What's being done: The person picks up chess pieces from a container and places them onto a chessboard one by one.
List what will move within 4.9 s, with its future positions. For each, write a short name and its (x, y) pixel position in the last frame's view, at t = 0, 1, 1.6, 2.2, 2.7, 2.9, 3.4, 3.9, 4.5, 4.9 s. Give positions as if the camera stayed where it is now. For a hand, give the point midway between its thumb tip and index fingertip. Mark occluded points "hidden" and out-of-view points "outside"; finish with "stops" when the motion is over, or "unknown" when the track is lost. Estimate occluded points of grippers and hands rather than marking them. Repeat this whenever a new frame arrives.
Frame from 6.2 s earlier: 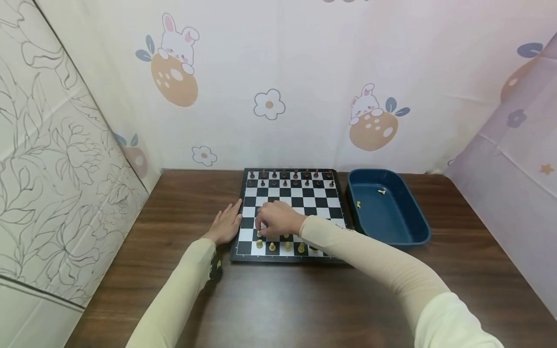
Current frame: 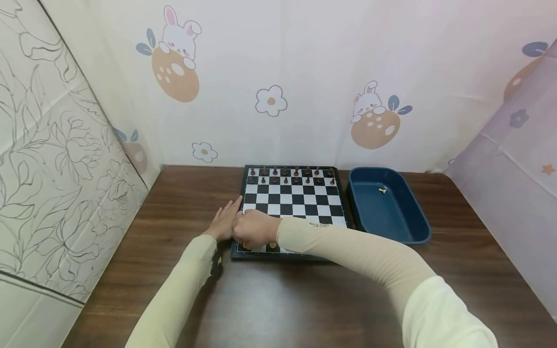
right hand: (251, 244) (302, 201) (361, 181) (390, 183) (390, 187) (387, 187) (387, 188) (390, 189) (386, 188) (371, 187)

